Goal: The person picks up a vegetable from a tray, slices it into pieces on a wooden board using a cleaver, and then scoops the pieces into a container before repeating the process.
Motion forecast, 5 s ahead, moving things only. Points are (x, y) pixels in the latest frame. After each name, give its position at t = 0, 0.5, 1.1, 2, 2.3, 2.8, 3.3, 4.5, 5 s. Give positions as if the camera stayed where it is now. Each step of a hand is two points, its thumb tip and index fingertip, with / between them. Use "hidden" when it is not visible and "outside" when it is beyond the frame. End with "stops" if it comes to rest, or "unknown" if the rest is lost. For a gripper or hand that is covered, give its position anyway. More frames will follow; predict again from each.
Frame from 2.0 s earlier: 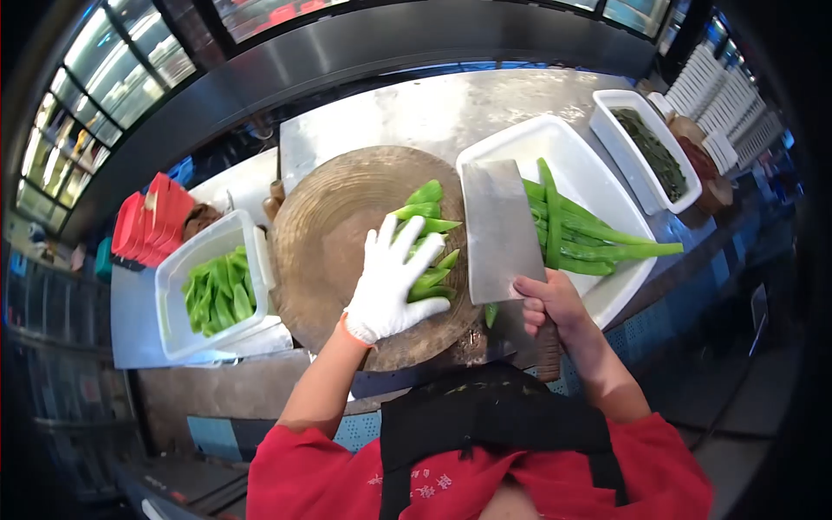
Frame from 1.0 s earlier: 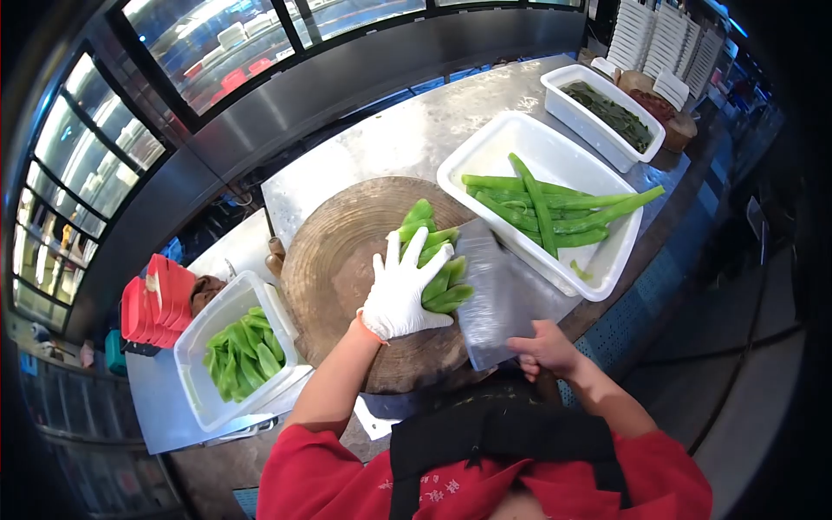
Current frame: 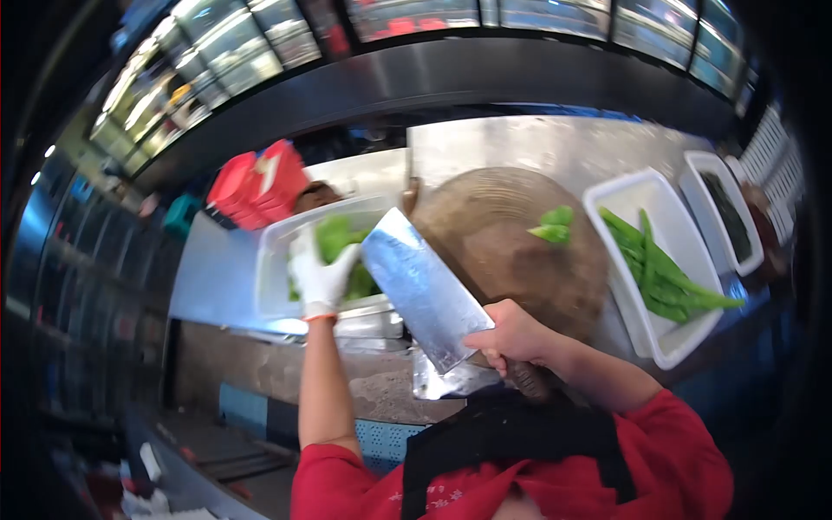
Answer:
steel cleaver: (426, 292) (608, 296) (500, 281) (722, 241) (618, 205) (539, 266) (525, 269) (503, 308) (521, 311)
long green vegetable stalk: (647, 250) (647, 250) (647, 250) (630, 250) (504, 294) (492, 299) (493, 307) (499, 336) (510, 339)
left hand: (358, 253)/(321, 225) (565, 247)/(575, 207) (339, 201)/(314, 189) (665, 275)/(659, 249) (544, 299)/(539, 270) (528, 296)/(517, 282) (520, 309)/(512, 309) (523, 336)/(520, 322) (523, 343)/(524, 338)
right hand: (466, 343)/(472, 344) (607, 345)/(608, 349) (533, 340)/(536, 344) (724, 291)/(725, 294) (656, 265)/(657, 267) (610, 271)/(617, 266) (591, 282)/(601, 275) (573, 307)/(580, 299) (592, 306)/(600, 299)

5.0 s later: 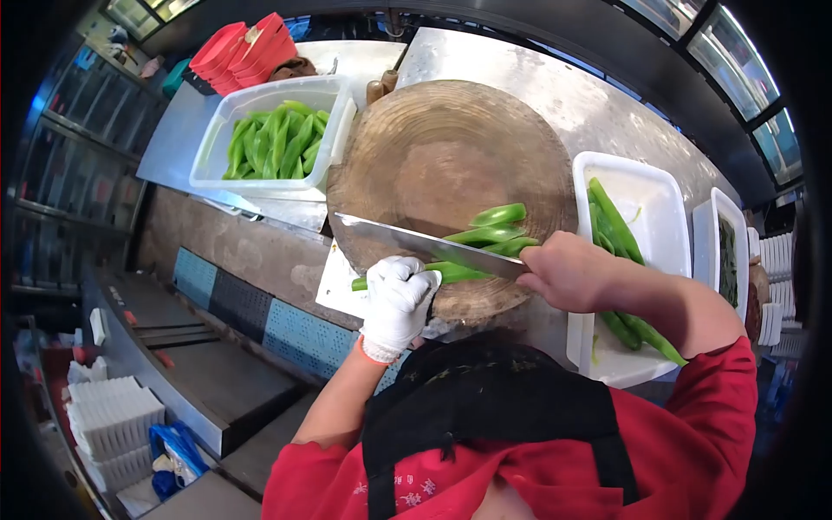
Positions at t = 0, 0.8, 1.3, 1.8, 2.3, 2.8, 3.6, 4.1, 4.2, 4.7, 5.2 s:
steel cleaver: (435, 247) (424, 252) (420, 252) (398, 270) (584, 241) (505, 286) (657, 310) (682, 384) (689, 372) (646, 236) (482, 207)
long green vegetable stalk: (422, 274) (435, 272) (446, 287) (429, 288) hidden hidden hidden hidden hidden hidden hidden
bunch of cut green vegetable pieces: (497, 230) (497, 230) (497, 230) (497, 230) (488, 248) (498, 221) hidden hidden hidden hidden hidden
long green vegetable stalk: (615, 220) (615, 220) (615, 220) (615, 220) (615, 220) (615, 220) (615, 220) (625, 260) (638, 262) (436, 223) (399, 224)
left hand: (434, 285)/(432, 280) (416, 285)/(423, 275) (416, 300)/(414, 285) (412, 300)/(416, 292) (476, 306)/(499, 245) (499, 266)/(515, 210) (608, 212)/(615, 205) (615, 252)/(618, 232) (625, 254)/(628, 235) (408, 242)/(408, 209) (455, 232)/(442, 211)
right hand: (524, 280)/(538, 277) (515, 282)/(531, 276) (504, 285)/(524, 276) (479, 295)/(495, 283) (595, 310)/(593, 316) (505, 331)/(510, 336) (627, 379)/(622, 377) (648, 422)/(646, 426) (657, 412)/(655, 417) (645, 322)/(644, 325) (571, 257)/(588, 255)

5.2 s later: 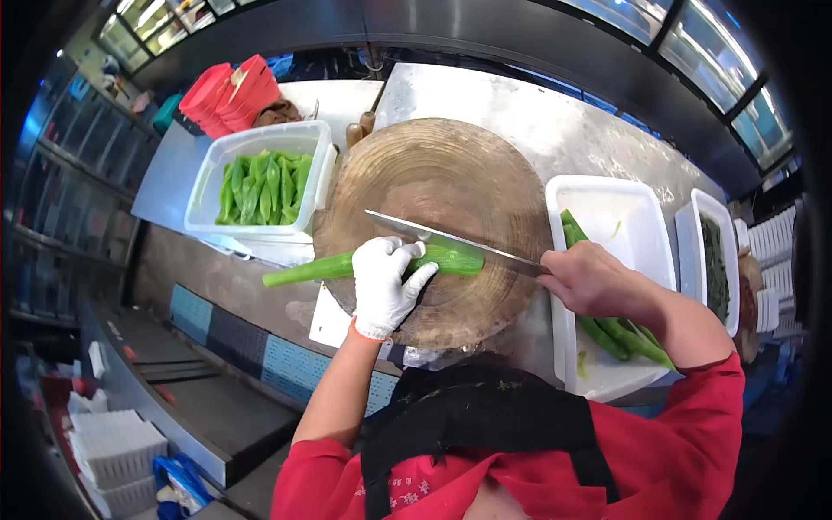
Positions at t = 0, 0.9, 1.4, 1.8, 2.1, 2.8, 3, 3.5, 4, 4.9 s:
steel cleaver: (455, 243) (433, 251) (438, 233) (409, 256) (434, 260) (424, 264) (418, 241) (414, 274) (407, 290) (408, 277)
long green vegetable stalk: (380, 264) (374, 274) (390, 275) (386, 280) (385, 294) (394, 289) (409, 287) (398, 307) (390, 320) (393, 299)
left hand: (433, 268)/(418, 250) (434, 292)/(416, 287) (420, 291)/(424, 260) (435, 298)/(428, 283) (426, 313)/(414, 307) (401, 303)/(409, 276) (418, 302)/(423, 281) (429, 320)/(422, 306) (420, 333)/(411, 328) (417, 315)/(422, 315)
right hand: (543, 282)/(560, 278) (512, 286)/(524, 285) (513, 275)/(531, 273) (488, 288)/(501, 281) (517, 298)/(528, 294) (494, 293)/(509, 286) (495, 277)/(512, 275) (481, 308)/(499, 301) (491, 323)/(504, 317) (483, 306)/(497, 295)

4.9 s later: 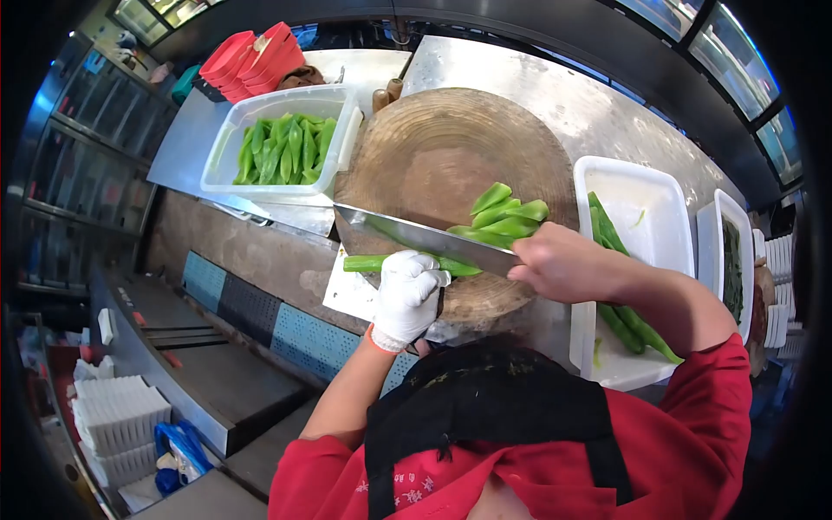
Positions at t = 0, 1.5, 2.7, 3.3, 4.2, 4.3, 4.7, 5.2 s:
steel cleaver: (432, 242) (434, 250) (563, 296) (467, 253) (638, 298) (664, 347) (694, 397) (698, 401)
long green vegetable stalk: (413, 265) (440, 276) hidden hidden hidden hidden hidden hidden
bunch of cut green vegetable pieces: (502, 218) (502, 218) (516, 232) (453, 171) hidden hidden hidden hidden
left hand: (438, 284)/(443, 284) (419, 285)/(423, 279) (480, 284)/(536, 240) (457, 231)/(469, 158) (538, 175)/(561, 152) (523, 168)/(549, 150) (477, 97)/(491, 72) (627, 282)/(629, 277)
right hand: (508, 277)/(522, 267) (516, 290)/(537, 282) (549, 354)/(548, 356) (460, 308)/(467, 315) (601, 361)/(599, 369) (625, 390)/(624, 395) (659, 425)/(657, 427) (663, 430)/(659, 434)

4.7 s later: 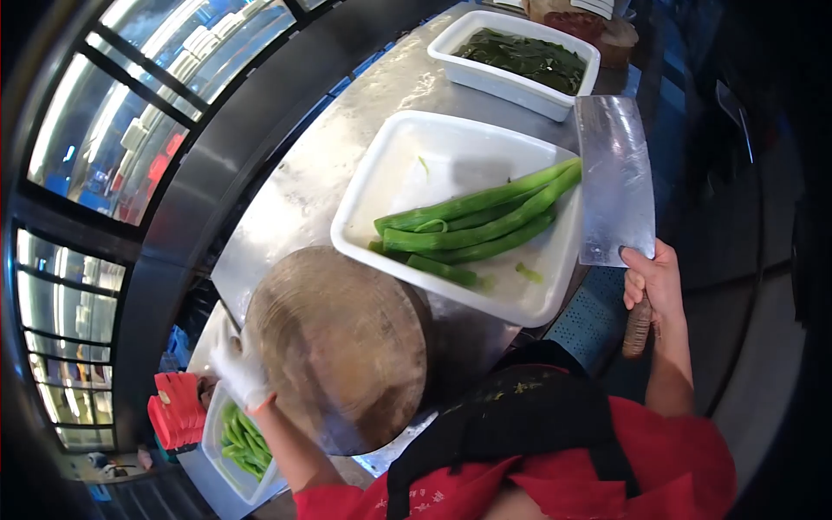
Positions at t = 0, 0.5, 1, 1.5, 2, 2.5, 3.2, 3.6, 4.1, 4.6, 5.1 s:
steel cleaver: (616, 186) (631, 162) (527, 116) (404, 214) (493, 140) (560, 134) (310, 356) (322, 357) (312, 380) (327, 384) (313, 374)
long green vegetable stalk: (474, 201) (482, 200) (257, 190) (326, 387) (328, 386) (328, 386) (329, 416) (330, 418) (337, 419) (344, 425) (342, 414)
left hand: (244, 328)/(227, 307) (473, 214)/(471, 206) (272, 159)/(287, 166) (306, 417)/(323, 403) (234, 269)/(234, 251) (344, 337)/(309, 302) (354, 390)/(320, 380) (342, 377)/(326, 379) (355, 381)/(339, 385) (376, 383)/(360, 394) (364, 391)/(332, 382)
right hand: (625, 249)/(627, 251) (642, 226)/(644, 232) (572, 181)/(577, 185) (479, 252)/(484, 251) (547, 209)/(557, 214) (594, 203)/(597, 207) (368, 309)/(375, 289) (360, 296)/(369, 278) (357, 327)/(358, 323) (377, 347)/(384, 333) (365, 331)/(373, 310)

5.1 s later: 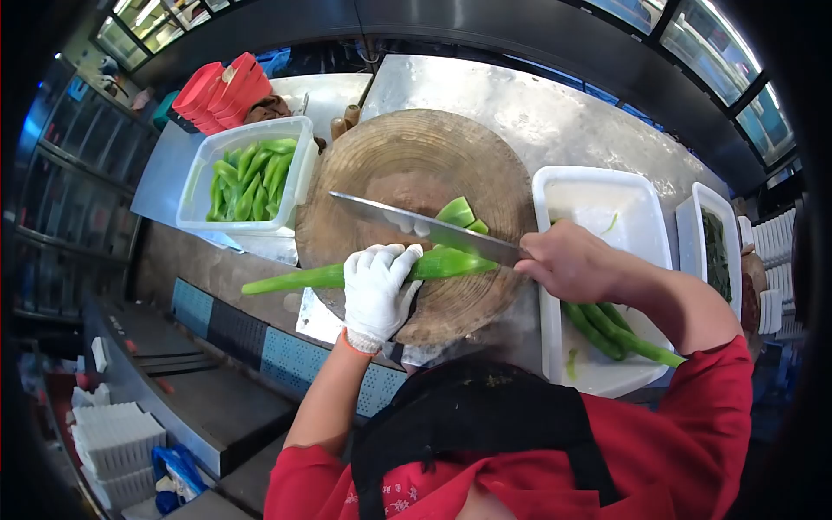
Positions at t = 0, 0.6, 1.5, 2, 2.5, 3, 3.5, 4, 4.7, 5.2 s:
steel cleaver: (429, 229) (416, 242) (417, 228) (382, 272) (403, 250) (403, 261) (396, 283) (390, 256) (366, 266) (361, 283)
long green vegetable stalk: (372, 272) (372, 289) (371, 279) (356, 300) (371, 295) (368, 296) (363, 307) (366, 285) (363, 296) (357, 306)
left hand: (418, 284)/(418, 249) (426, 309)/(416, 295) (413, 291)/(409, 262) (414, 308)/(405, 299) (409, 308)/(402, 302) (422, 312)/(410, 309) (424, 327)/(414, 326) (387, 296)/(389, 269) (387, 302)/(376, 286) (392, 320)/(381, 314)
right hand: (518, 267)/(540, 264) (498, 277)/(512, 273) (503, 268)/(522, 263) (482, 299)/(477, 296) (484, 296)/(501, 285) (475, 299)/(492, 298) (481, 318)/(496, 315) (475, 285)/(492, 278) (442, 299)/(459, 293) (431, 315)/(451, 308)

